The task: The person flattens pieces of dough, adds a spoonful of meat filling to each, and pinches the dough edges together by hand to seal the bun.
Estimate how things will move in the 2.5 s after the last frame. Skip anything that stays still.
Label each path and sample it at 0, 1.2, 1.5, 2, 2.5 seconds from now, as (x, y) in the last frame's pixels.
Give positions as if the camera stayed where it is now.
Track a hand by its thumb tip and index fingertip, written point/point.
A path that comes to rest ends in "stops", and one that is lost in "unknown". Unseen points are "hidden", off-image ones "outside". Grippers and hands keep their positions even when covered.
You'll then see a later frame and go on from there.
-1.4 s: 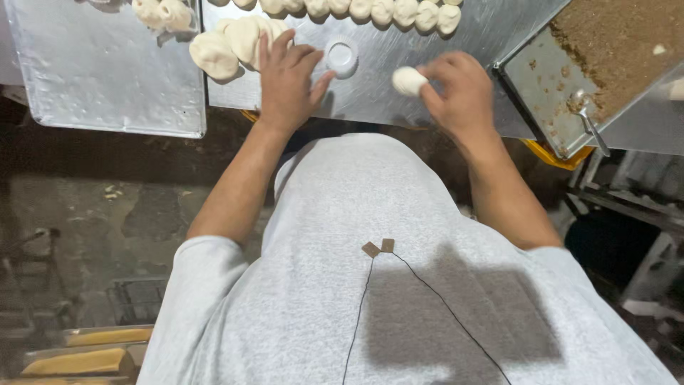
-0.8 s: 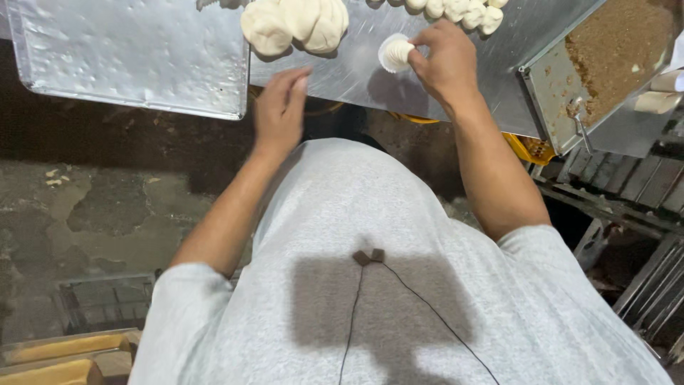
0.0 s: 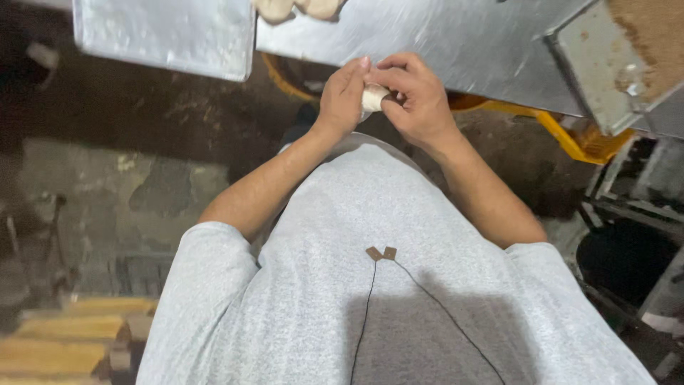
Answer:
pleated dough bun: (373, 98) outside outside outside outside
filled dough bun: (274, 9) (274, 9) (274, 9) (274, 9) (275, 31)
left hand: (364, 58)/(376, 76) outside outside (308, 35)/(307, 10) (274, 40)/(270, 22)
right hand: (386, 94)/(375, 76) (379, 151)/(394, 131) (361, 216)/(373, 211) (391, 208)/(400, 203) (416, 196)/(424, 193)

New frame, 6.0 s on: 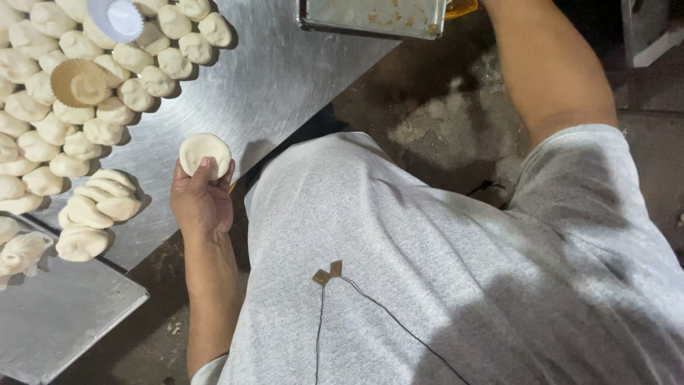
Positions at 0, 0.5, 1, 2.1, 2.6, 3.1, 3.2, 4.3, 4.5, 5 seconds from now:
filled dough bun: (204, 156) (214, 151) (269, 62) (376, 28) (392, 66) (340, 164) (320, 184) (250, 256) (251, 234) (250, 185)
metal spoon: hidden hidden outside (441, 14) outside outside stops
left hand: (205, 159)/(197, 143) (212, 155)/(207, 139) (259, 58)/(264, 48) (387, 20)/(371, 7) (394, 70)/(381, 38) (336, 167)/(329, 128) (317, 181)/(310, 142) (251, 251)/(218, 243) (253, 219)/(191, 221) (250, 175)/(176, 173)

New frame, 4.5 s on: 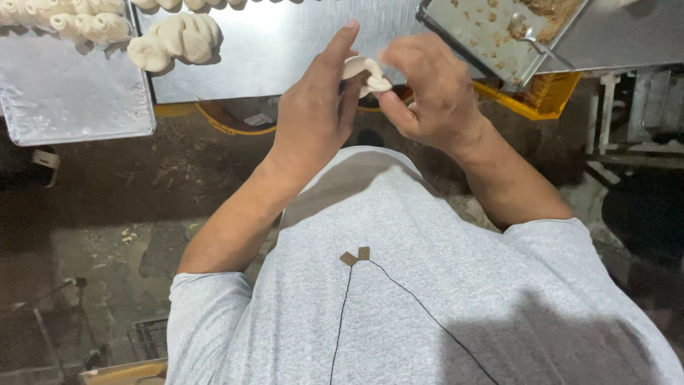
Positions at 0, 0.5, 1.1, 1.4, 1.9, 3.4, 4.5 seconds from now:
filled dough bun: (364, 77) (389, 43) (368, 39) (362, 25) (337, 44) (266, 89) (243, 94)
left hand: (360, 78)/(351, 26) (371, 54)/outside (360, 44)/outside (346, 46)/outside (329, 55)/(305, 12) (235, 83)/(247, 74) (245, 90)/(226, 83)
right hand: (389, 87)/(388, 63) (405, 51)/(402, 29) (383, 38)/(375, 23) (384, 35)/(376, 16) (360, 48)/(353, 35) (275, 87)/(275, 76) (269, 88)/(250, 71)

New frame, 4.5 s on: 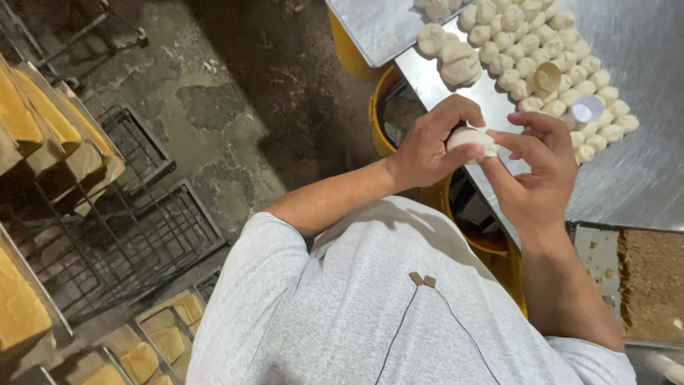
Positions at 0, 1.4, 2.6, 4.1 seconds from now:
filled dough bun: (470, 143) (479, 155) (444, 137) (436, 139)
left hand: (484, 149)/(472, 128) (488, 169)/(486, 128) (467, 150)/(452, 121) (443, 145)/(436, 121)
right hand: (483, 157)/(492, 139) (499, 166)/(515, 150) (459, 147)/(474, 132) (452, 149)/(462, 131)

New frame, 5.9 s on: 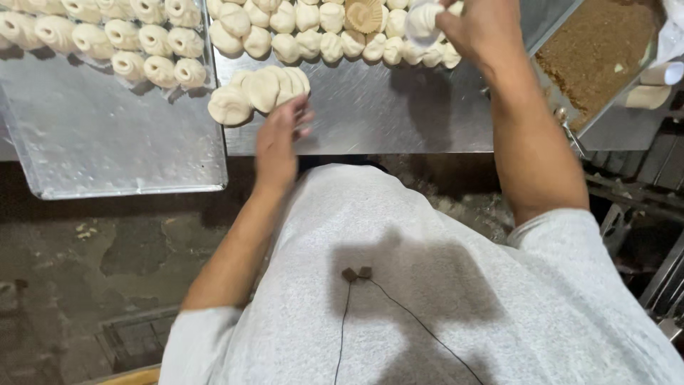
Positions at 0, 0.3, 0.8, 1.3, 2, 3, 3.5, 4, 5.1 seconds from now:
filled dough bun: (427, 18) (387, 113) (427, 116) (412, 117) (330, 153) (152, 28) (166, 39) stops
flattened dough piece: (230, 105) (230, 105) (230, 105) (230, 105) (230, 105) (230, 105) (230, 105) (230, 105) (329, 140)
white paper liner: (420, 26) (368, 126) (412, 133) (376, 159) (329, 193) (102, 44) hidden hidden hidden
stack of white paper liners: (420, 30) (371, 125) (377, 104) (343, 66) stops
left hand: (284, 109)/(303, 98) (352, 85)/(381, 86) (377, 84)/(376, 73) (416, 116)/(425, 100) (310, 146)/(333, 146) (64, 206)/(85, 188) (88, 160)/(85, 144) (180, 56)/(171, 38) (305, 125)/(315, 106)
right hand: (445, 18)/(453, 2) (386, 121)/(386, 108) (441, 137)/(444, 128) (442, 157)/(435, 139) (328, 189)/(321, 183) (119, 54)/(103, 28) (179, 57)/(179, 26) (420, 244)/(430, 235) (486, 201)/(494, 186)

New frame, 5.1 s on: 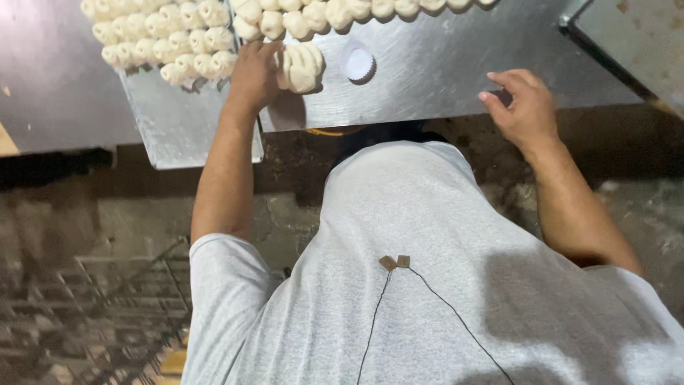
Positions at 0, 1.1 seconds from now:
flattened dough piece: (276, 66) (521, 77)
left hand: (275, 68)/(280, 48) (529, 79)/(541, 54)
right hand: (482, 98)/(492, 79) (547, 81)/(553, 62)

